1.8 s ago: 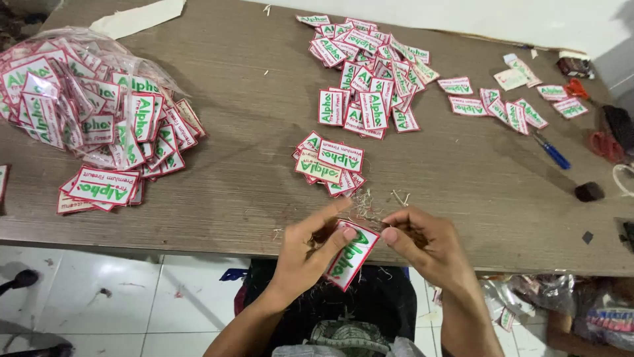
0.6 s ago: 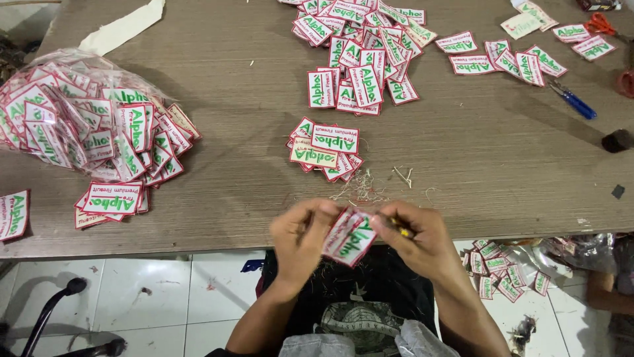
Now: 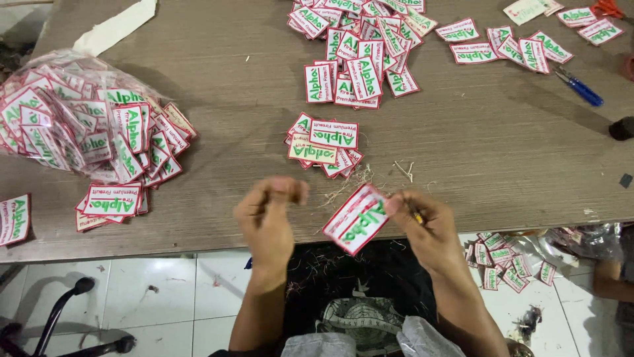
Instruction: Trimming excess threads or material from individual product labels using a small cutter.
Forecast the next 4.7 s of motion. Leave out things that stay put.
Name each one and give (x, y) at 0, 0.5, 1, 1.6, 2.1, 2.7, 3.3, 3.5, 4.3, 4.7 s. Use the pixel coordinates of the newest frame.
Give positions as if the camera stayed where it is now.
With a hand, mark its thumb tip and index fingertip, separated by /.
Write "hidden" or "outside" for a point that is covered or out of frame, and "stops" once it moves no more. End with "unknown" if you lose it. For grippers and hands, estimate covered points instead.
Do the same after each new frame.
red-bordered Alpha label: (358, 219) (379, 199) (366, 199) (351, 203) (360, 227) (360, 231) (360, 233) (360, 234) (360, 238) (362, 243)
yellow thread snips: (414, 212) (439, 198) (424, 203) (371, 255) (414, 183) (397, 209) (407, 216) (403, 215) (405, 222) (401, 224)
left hand: (282, 180)/(298, 183) (284, 186)/(273, 160) (366, 214)/(340, 157) (353, 199)/(362, 193) (359, 222)/(367, 212) (361, 228)/(358, 196) (358, 225)/(356, 199) (360, 225)/(358, 201) (360, 227)/(356, 201) (362, 234)/(361, 203)
right hand: (387, 201)/(385, 209) (416, 187)/(412, 199) (395, 197)/(400, 199) (356, 232)/(358, 229) (373, 196)/(381, 166) (384, 211)/(399, 203) (395, 215)/(414, 210) (393, 217)/(409, 212) (395, 230)/(408, 217) (399, 225)/(409, 224)

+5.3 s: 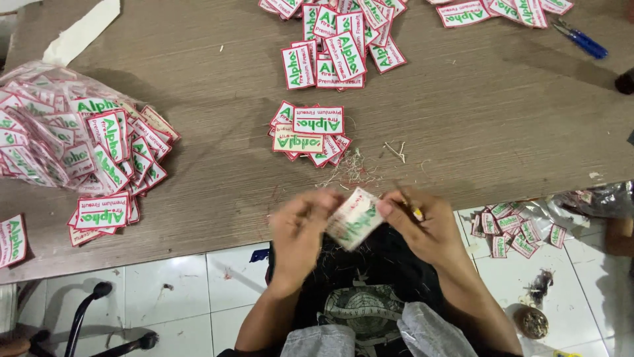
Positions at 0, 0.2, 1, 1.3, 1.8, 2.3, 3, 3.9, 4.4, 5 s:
red-bordered Alpha label: (355, 219) (351, 228) (351, 227) (347, 228) (341, 225) (345, 231) (351, 228) (352, 233) (353, 226) (333, 216)
yellow thread snips: (413, 208) (403, 212) (381, 203) (386, 200) (382, 196) (367, 208) (406, 208) (415, 211) (414, 198) (398, 205)
left hand: (330, 199)/(336, 193) (364, 220)/(356, 192) (347, 210)/(351, 203) (345, 212)/(351, 204) (341, 211)/(348, 200) (344, 216)/(351, 208) (347, 211)/(351, 200) (347, 216)/(341, 183) (345, 212)/(342, 191) (345, 204)/(341, 183)
right hand: (380, 198)/(382, 211) (373, 207)/(373, 219) (380, 209)/(390, 205) (385, 207)/(393, 204) (379, 204)/(385, 206) (376, 203)/(377, 227) (379, 202)/(373, 201) (393, 202)/(401, 205) (405, 185)/(406, 160) (383, 196)/(390, 185)

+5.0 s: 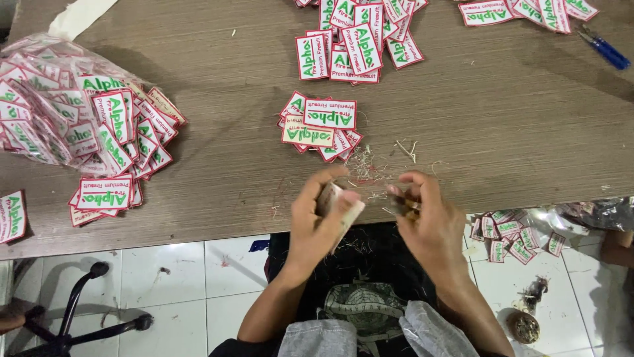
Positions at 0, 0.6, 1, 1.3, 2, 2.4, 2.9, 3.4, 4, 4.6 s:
red-bordered Alpha label: (342, 213) (385, 196) (385, 188) (367, 191) (353, 223) (364, 232) (368, 230) (365, 230) (363, 228) (362, 219)
yellow thread snips: (407, 206) (446, 199) (445, 199) (410, 203) (382, 217) (407, 220) (409, 223) (391, 210) (401, 220) (406, 210)
left hand: (355, 201)/(352, 180) (347, 222)/(355, 223) (362, 219)/(358, 188) (340, 202)/(340, 189) (340, 217)/(336, 182) (345, 220)/(348, 189) (354, 215)/(356, 193) (351, 219)/(356, 203) (340, 198)/(346, 194) (345, 220)/(350, 198)
right hand: (392, 196)/(400, 185) (416, 185)/(414, 195) (420, 183)/(418, 193) (399, 197)/(404, 192) (367, 217)/(379, 203) (378, 217)/(388, 207) (379, 217)/(379, 223) (371, 213)/(398, 202) (373, 217)/(377, 221) (376, 205)/(381, 212)

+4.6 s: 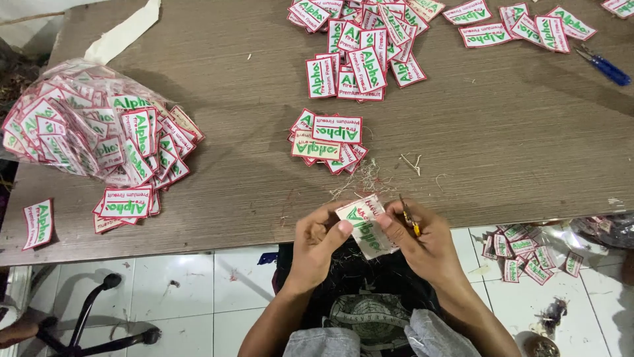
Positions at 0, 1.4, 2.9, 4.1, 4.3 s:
red-bordered Alpha label: (368, 226) (370, 229) (359, 211) stops
yellow thread snips: (410, 218) (401, 226) stops
left hand: (352, 226)/(357, 207) (342, 205)/(346, 199) (357, 225)/(357, 207) (354, 224)/(367, 212) (353, 222)/(365, 210)
right hand: (381, 213)/(386, 220) (378, 224)/(385, 236) (384, 223)/(392, 209) (383, 226)/(394, 209) (389, 225)/(397, 216)

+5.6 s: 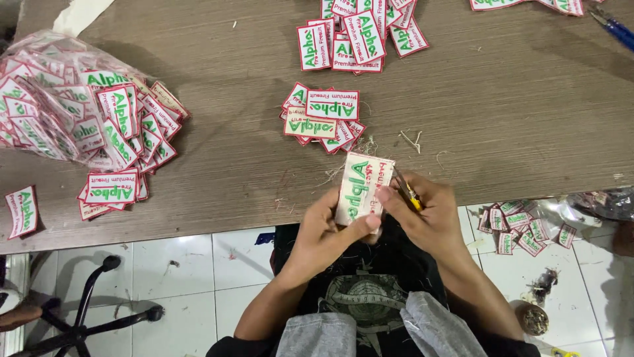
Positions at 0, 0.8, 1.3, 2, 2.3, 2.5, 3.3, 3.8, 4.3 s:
red-bordered Alpha label: (364, 191) (375, 180) (380, 183) (360, 179) (398, 179) (380, 192) (374, 225) (357, 218) (354, 228)
yellow thread snips: (409, 193) (418, 190) (417, 193) (410, 201) (442, 199) (406, 243) (406, 196) (413, 201) (397, 209)
left hand: (376, 219)/(371, 198) (331, 186)/(338, 172) (356, 204)/(362, 209) (332, 204)/(342, 209) (348, 217)/(355, 221) (305, 218)/(355, 223) (367, 215)/(370, 213) (354, 202)/(362, 201) (356, 210)/(366, 209)
right hand: (381, 192)/(388, 196) (391, 180)/(388, 195) (396, 181)/(397, 199) (393, 211)/(406, 201) (410, 193)/(419, 190) (398, 228)/(393, 211) (380, 192)/(381, 183) (396, 208)/(409, 191) (381, 212)/(395, 205)

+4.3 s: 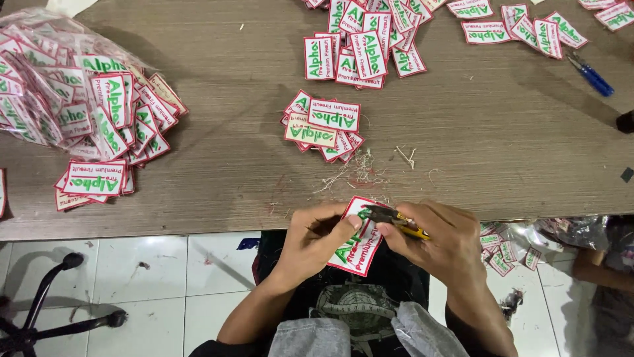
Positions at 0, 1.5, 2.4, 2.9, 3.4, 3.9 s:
yellow thread snips: (398, 220) (394, 226) (411, 217) (408, 223) (398, 223) (411, 224)
right hand: (383, 222)/(397, 216) (382, 230)/(398, 223) (400, 227)/(414, 218) (392, 231)/(407, 217) (386, 223)/(402, 220) (398, 234)/(413, 226)

